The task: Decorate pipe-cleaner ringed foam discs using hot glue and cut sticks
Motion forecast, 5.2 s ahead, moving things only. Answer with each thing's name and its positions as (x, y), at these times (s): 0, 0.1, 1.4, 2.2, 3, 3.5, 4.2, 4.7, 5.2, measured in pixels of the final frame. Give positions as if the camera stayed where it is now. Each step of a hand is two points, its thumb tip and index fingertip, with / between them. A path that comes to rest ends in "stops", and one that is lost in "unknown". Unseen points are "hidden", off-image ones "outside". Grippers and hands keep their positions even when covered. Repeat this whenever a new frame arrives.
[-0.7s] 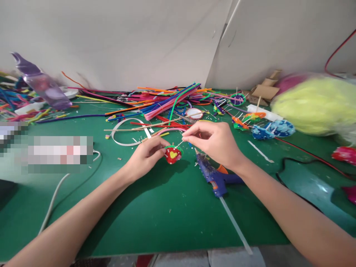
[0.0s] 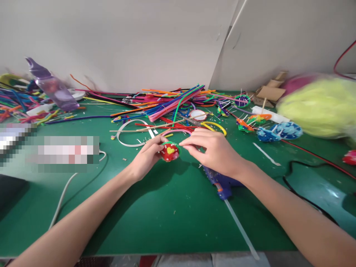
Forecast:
red foam disc with green pipe-cleaner ring: (170, 152) (169, 151) (170, 154) (170, 155) (174, 159) (173, 157) (175, 155) stops
thin white stick: (176, 145) (176, 144) (173, 146) hidden (176, 146) (176, 146) (175, 145) (187, 172) (192, 207)
left hand: (166, 147)/(167, 147) (166, 146)/(167, 146) (171, 143)/(168, 150) (172, 143)/(169, 152) (178, 149)/(173, 156) (172, 144)/(173, 154) (175, 150)/(174, 151) stops
right hand: (188, 144)/(180, 149) (187, 144)/(179, 150) (185, 148)/(177, 150) (189, 137)/(179, 141) (179, 150)/(179, 157) (179, 149)/(179, 156) (180, 146)/(178, 151) (210, 173)/(195, 184) (214, 209)/(199, 214)

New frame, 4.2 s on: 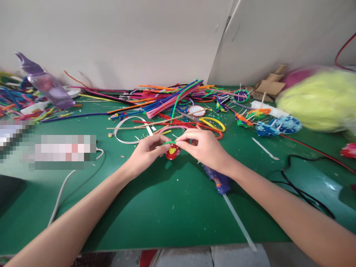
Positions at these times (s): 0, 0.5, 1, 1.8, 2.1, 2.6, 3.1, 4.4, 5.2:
blue hot glue gun: (219, 179) (219, 179) (219, 179) (219, 179) (219, 179) (219, 179) (219, 179) (219, 179) (243, 151)
thin white stick: (173, 141) (185, 168) (190, 202) (206, 162) (183, 159) (183, 160) (182, 159) hidden hidden
left hand: (173, 146)/(172, 147) (172, 145)/(169, 145) (173, 146)/(170, 147) (175, 154)/(180, 150) (179, 161)/(179, 162) (178, 161)/(180, 165) (178, 160)/(179, 164) (168, 145)/(172, 145) (171, 149)/(169, 146)
right hand: (178, 142)/(176, 147) (208, 168)/(193, 179) (212, 203)/(197, 209) (219, 159)/(208, 159) (191, 155)/(180, 155) (188, 153)/(185, 164) (193, 150)/(189, 161) (228, 135)/(215, 135) (251, 169)/(228, 160)

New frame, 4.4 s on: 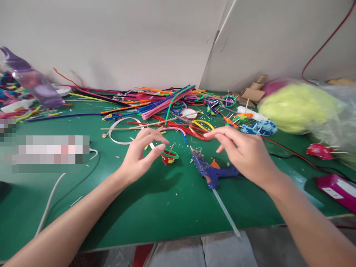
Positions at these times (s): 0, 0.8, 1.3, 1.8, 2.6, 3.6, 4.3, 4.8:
red foam disc with green pipe-cleaner ring: (169, 156) (168, 151) (172, 153) (171, 148) (170, 147) (169, 144) stops
blue hot glue gun: (210, 171) (228, 149) (223, 150) (227, 148) (223, 150) (215, 153) (208, 158) (208, 158)
left hand: (164, 145)/(168, 145) (167, 150)/(164, 147) (168, 151)/(167, 147) (164, 147)/(166, 142) (163, 146)/(166, 142) (162, 143)/(163, 140) stops
right hand: (216, 136)/(206, 136) (235, 165)/(216, 158) (236, 162)/(213, 161) (239, 159)/(215, 155) (233, 162)/(221, 162) (223, 159)/(215, 148) (189, 176)/(181, 179) (177, 188)/(172, 191)

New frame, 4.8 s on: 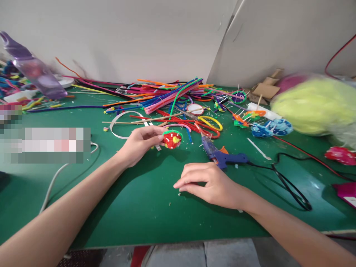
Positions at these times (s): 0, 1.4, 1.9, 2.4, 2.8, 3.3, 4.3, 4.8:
red foam disc with green pipe-cleaner ring: (172, 139) (171, 136) (172, 137) (175, 143) stops
short white stick piece: (179, 193) (188, 141) (186, 142) (189, 137) stops
right hand: (180, 188)/(174, 191) (192, 140)/(186, 141) (189, 142)/(184, 143) (195, 134)/(194, 131) (192, 137)/(190, 133) stops

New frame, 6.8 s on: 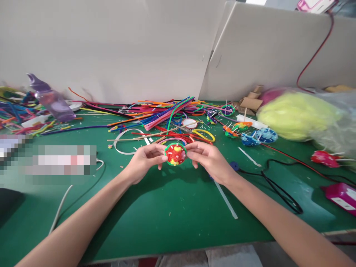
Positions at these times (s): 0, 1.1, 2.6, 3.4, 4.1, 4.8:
red foam disc with green pipe-cleaner ring: (176, 154) (172, 151) (167, 146) (168, 146) (167, 144) (162, 139)
blue hot glue gun: (215, 171) (215, 171) (216, 169) (215, 168) (214, 163) (217, 166)
left hand: (170, 159)/(169, 152) (165, 156)/(166, 148) (165, 154)/(166, 146) (165, 154)/(167, 145) (164, 153)/(165, 144) (160, 147)/(160, 140)
right hand: (185, 154)/(183, 150) (226, 172)/(214, 153) (218, 176)/(211, 166) (218, 176)/(212, 166) (222, 169)/(214, 156) (188, 147)/(183, 148)

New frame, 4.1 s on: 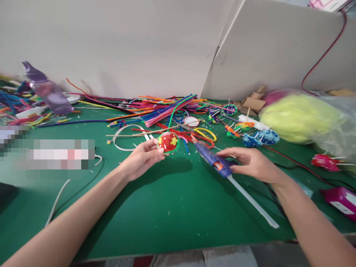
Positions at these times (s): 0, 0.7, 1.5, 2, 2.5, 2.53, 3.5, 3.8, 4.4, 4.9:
red foam disc with green pipe-cleaner ring: (168, 142) (163, 136) (161, 135) (161, 134) (158, 131) (156, 130) (150, 127) stops
left hand: (165, 150)/(166, 142) (161, 145)/(161, 137) (159, 142)/(157, 137) (159, 142)/(158, 137) (156, 139)/(153, 136) (155, 138)/(152, 135) (150, 135)/(147, 133) (150, 135)/(146, 134) (152, 136)/(148, 134) (152, 137)/(152, 133)
right hand: (224, 169)/(216, 156) (190, 145)/(184, 147) (174, 146)/(170, 147) (174, 148)/(170, 149) (174, 139)/(171, 139) (173, 139)/(169, 139) (163, 140)/(157, 140) (162, 140)/(158, 142) (163, 137)/(160, 137) (171, 143)/(161, 146)

